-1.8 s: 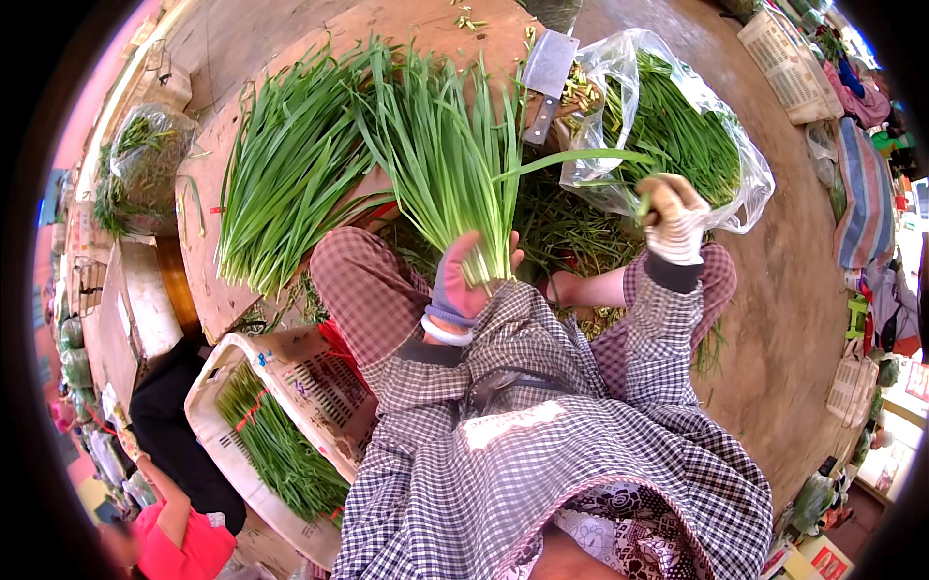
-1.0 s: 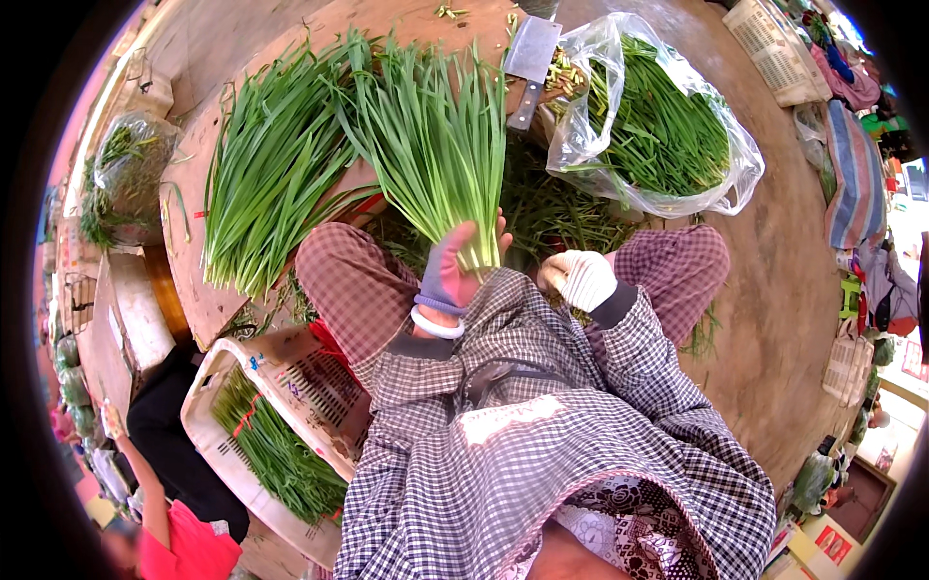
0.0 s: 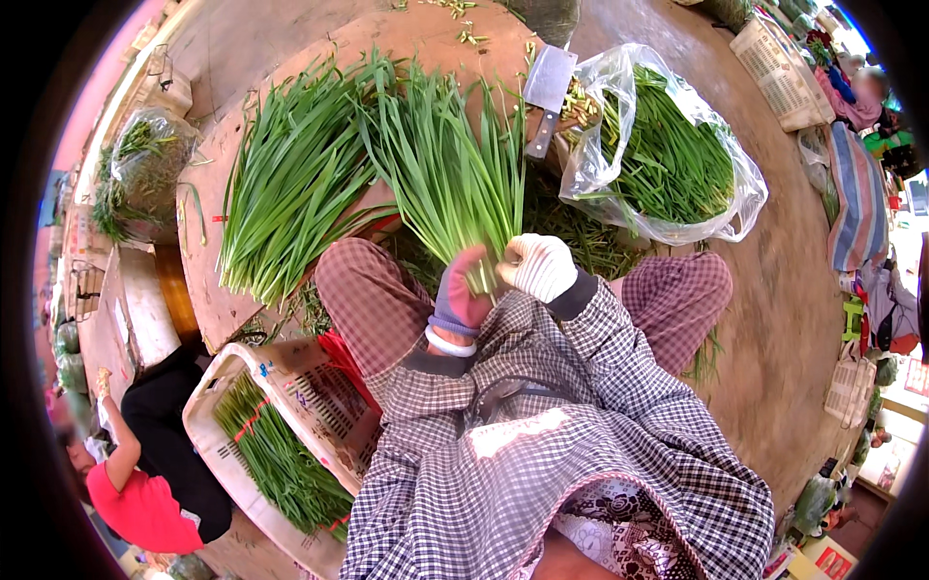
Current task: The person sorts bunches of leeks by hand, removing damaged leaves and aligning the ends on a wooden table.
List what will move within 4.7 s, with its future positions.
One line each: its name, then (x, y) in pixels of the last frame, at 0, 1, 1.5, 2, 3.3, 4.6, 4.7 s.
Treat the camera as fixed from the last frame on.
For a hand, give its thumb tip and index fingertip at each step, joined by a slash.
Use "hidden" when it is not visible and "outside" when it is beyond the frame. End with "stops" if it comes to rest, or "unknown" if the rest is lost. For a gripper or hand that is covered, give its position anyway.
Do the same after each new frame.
bunch of green leeks: (456, 177) (456, 173) (454, 168) (452, 169) (367, 323) stops
left hand: (468, 250)/(481, 246) (488, 248)/(503, 241) (488, 248)/(502, 241) (490, 271)/(489, 266) (386, 441)/(385, 434) (387, 440)/(386, 426) (387, 440)/(386, 426)
right hand: (499, 265)/(513, 262) (635, 253)/(639, 248) (518, 213)/(528, 210) (523, 150)/(525, 142) (414, 243)/(407, 222) (415, 246)/(411, 234) (415, 245)/(411, 233)

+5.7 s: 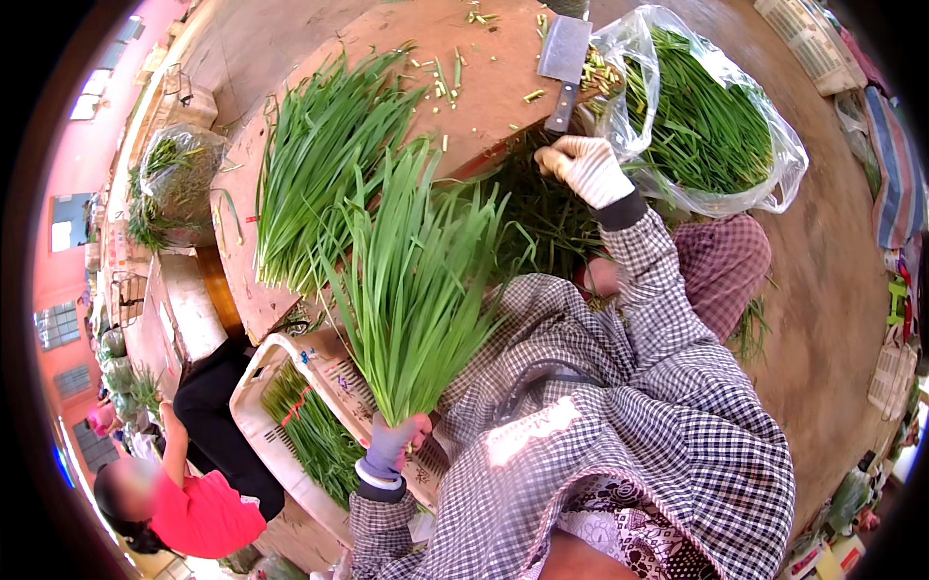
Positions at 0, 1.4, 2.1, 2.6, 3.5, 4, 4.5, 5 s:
bunch of green leeks: (411, 297) (485, 152) (475, 154) (474, 157) (478, 156) (483, 156) (481, 158) (458, 148)
thin leek stalk: hidden hidden hidden hidden hidden (548, 176) (567, 189) (581, 196)
left hand: (422, 419)/(422, 411) (513, 257)/(495, 230) (521, 249)/(522, 245) (501, 235)/(522, 234) (509, 235)/(528, 230) (518, 240)/(532, 236) (519, 235)/(531, 226) (491, 232)/(506, 216)
right hand: (542, 158)/(543, 162) (498, 227)/(497, 218) (539, 202)/(546, 208) (519, 222)/(522, 222) (544, 233)/(551, 224) (541, 226)/(539, 222) (552, 220)/(552, 223) (596, 224)/(595, 224)

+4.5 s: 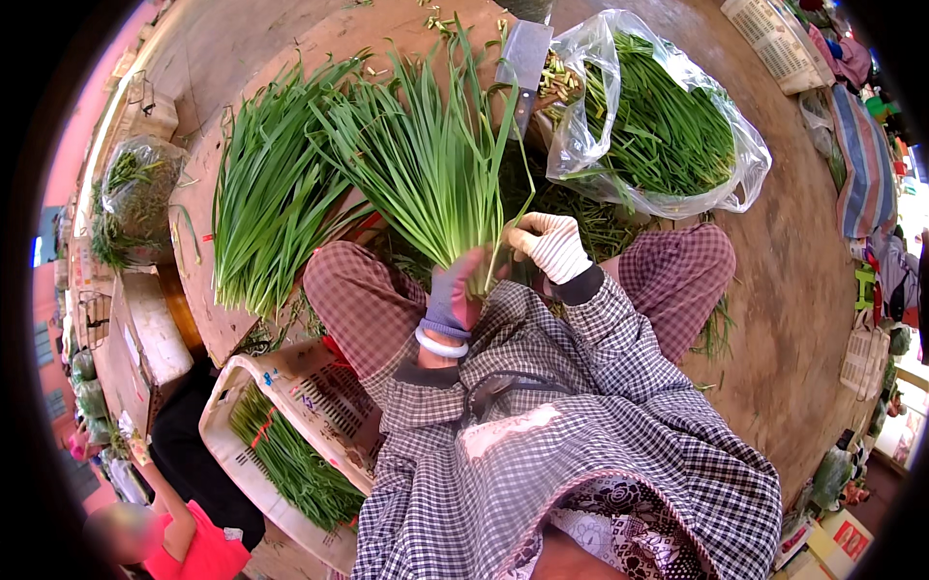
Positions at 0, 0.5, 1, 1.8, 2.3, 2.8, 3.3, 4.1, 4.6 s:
bunch of green leeks: (436, 171) (412, 162) (405, 163) (435, 166) (438, 161) (433, 162) (435, 161) (459, 168) (475, 187)
thin leek stalk: (523, 200) (537, 206) (547, 201) hidden hidden hidden hidden hidden hidden
left hand: (475, 249)/(487, 238) (446, 248)/(462, 230) (443, 243)/(458, 222) (487, 259)/(485, 239) (485, 258)/(485, 243) (476, 258)/(478, 243) (492, 261)/(487, 255) (502, 275)/(495, 269) (487, 305)/(479, 290)
right hand: (508, 232)/(508, 235) (554, 233)/(552, 233) (563, 246)/(561, 242) (515, 225)/(509, 224) (488, 239)/(490, 236) (512, 243)/(512, 239) (464, 256)/(482, 229) (475, 150)/(479, 98) (575, 85)/(572, 85)

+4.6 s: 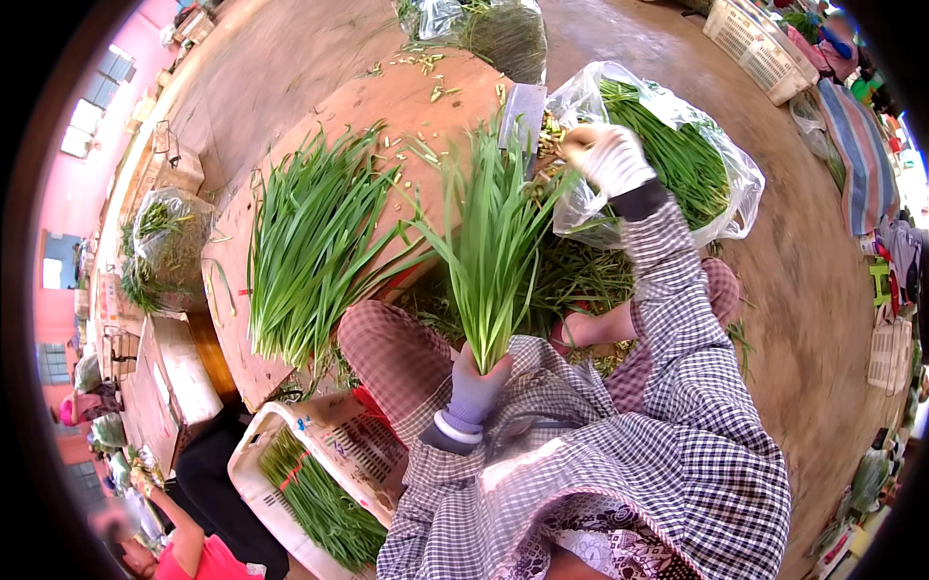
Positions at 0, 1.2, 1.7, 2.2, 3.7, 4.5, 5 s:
bunch of green leeks: (489, 246) (393, 228) (421, 218) (438, 219) (444, 223) stops
left hand: (506, 354)/(498, 340) (455, 330)/(450, 321) (483, 298)/(479, 296) (496, 305)/(486, 283) (502, 302)/(505, 294) (490, 298)/(508, 285) (481, 295)/(504, 280)
right hand: (569, 145)/(567, 145) (591, 209)/(598, 197) (481, 292)/(483, 266) (485, 282)/(474, 271) (496, 264)/(502, 261) (502, 262)/(510, 262) (512, 339)/(529, 331)

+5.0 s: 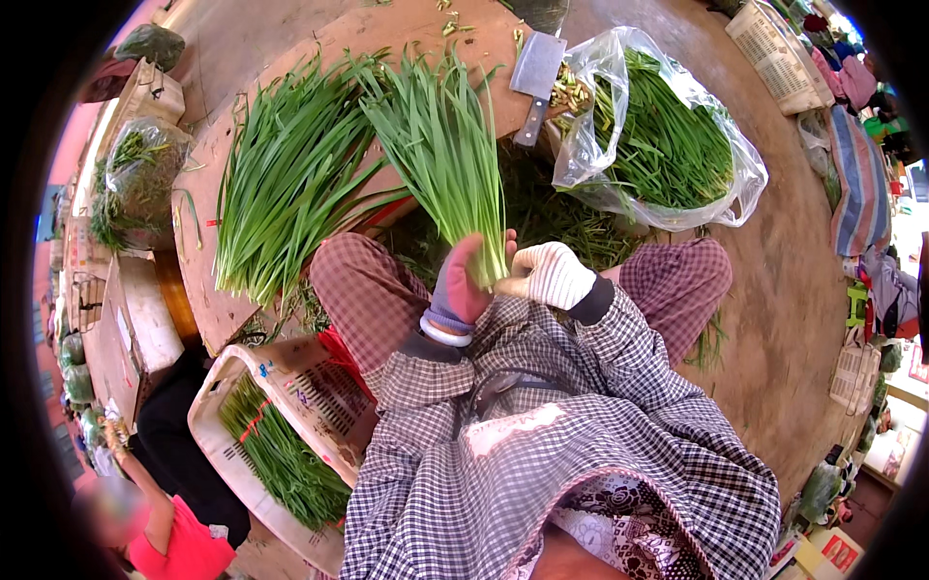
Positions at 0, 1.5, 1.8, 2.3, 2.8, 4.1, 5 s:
bunch of green leeks: (447, 159) (444, 154) (443, 146) (495, 156) (470, 138) (307, 204) (316, 185)
left hand: (471, 239)/(497, 225) (483, 234)/(497, 240) (496, 241)/(494, 245) (482, 261)/(471, 238) (409, 242)/(385, 197) (284, 297)/(236, 258) (302, 256)/(250, 214)
right hand: (501, 288)/(518, 282) (492, 253)/(492, 254) (462, 187)/(474, 146) (549, 115)/(551, 112) (584, 157)/(583, 151) (311, 252)/(312, 237) (370, 127)/(370, 114)

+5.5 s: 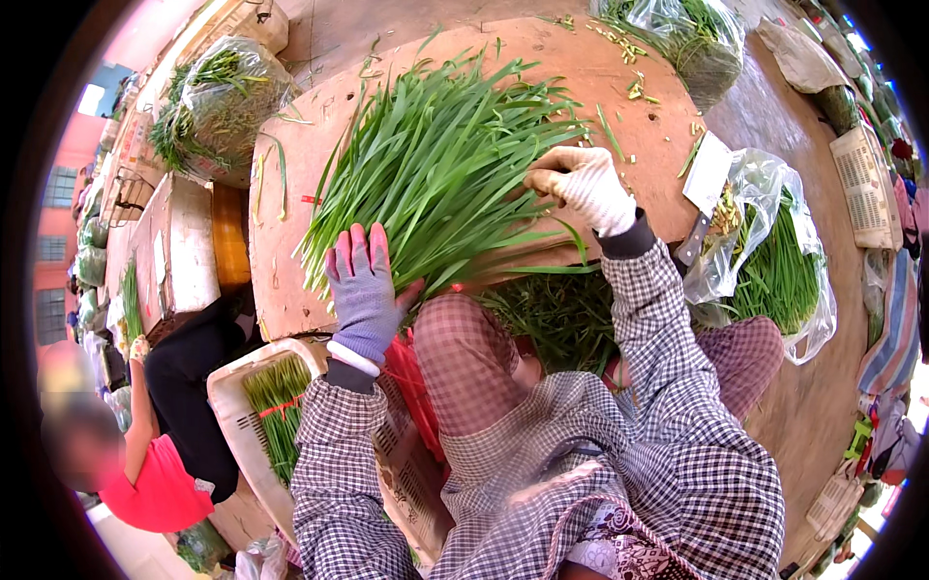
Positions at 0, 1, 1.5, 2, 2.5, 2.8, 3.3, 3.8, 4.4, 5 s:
bunch of green leeks: (457, 215) (457, 215) (457, 215) (457, 211) (445, 206) (442, 207) (429, 198) (408, 212) (413, 196) (410, 180)
large pile of green leeks: (428, 162) (428, 162) (428, 162) (428, 166) (423, 162) (420, 165) (411, 157) (401, 170) (408, 157) (402, 148)
left hand: (417, 283)/(375, 224) (419, 281)/(376, 217) (426, 287)/(379, 218) (399, 288)/(376, 210) (388, 270)/(365, 196) (390, 273)/(367, 200) (390, 266)/(363, 197) (297, 310)/(292, 292) (384, 288)/(319, 235) (393, 254)/(356, 202)
right hand: (531, 176)/(530, 175) (484, 244)/(479, 233) (484, 267)/(477, 257) (470, 290)/(456, 259) (456, 279)/(446, 266) (439, 289)/(433, 278) (418, 268)/(407, 259) (416, 249)/(406, 243) (410, 243)/(407, 237) (386, 263)/(383, 254)

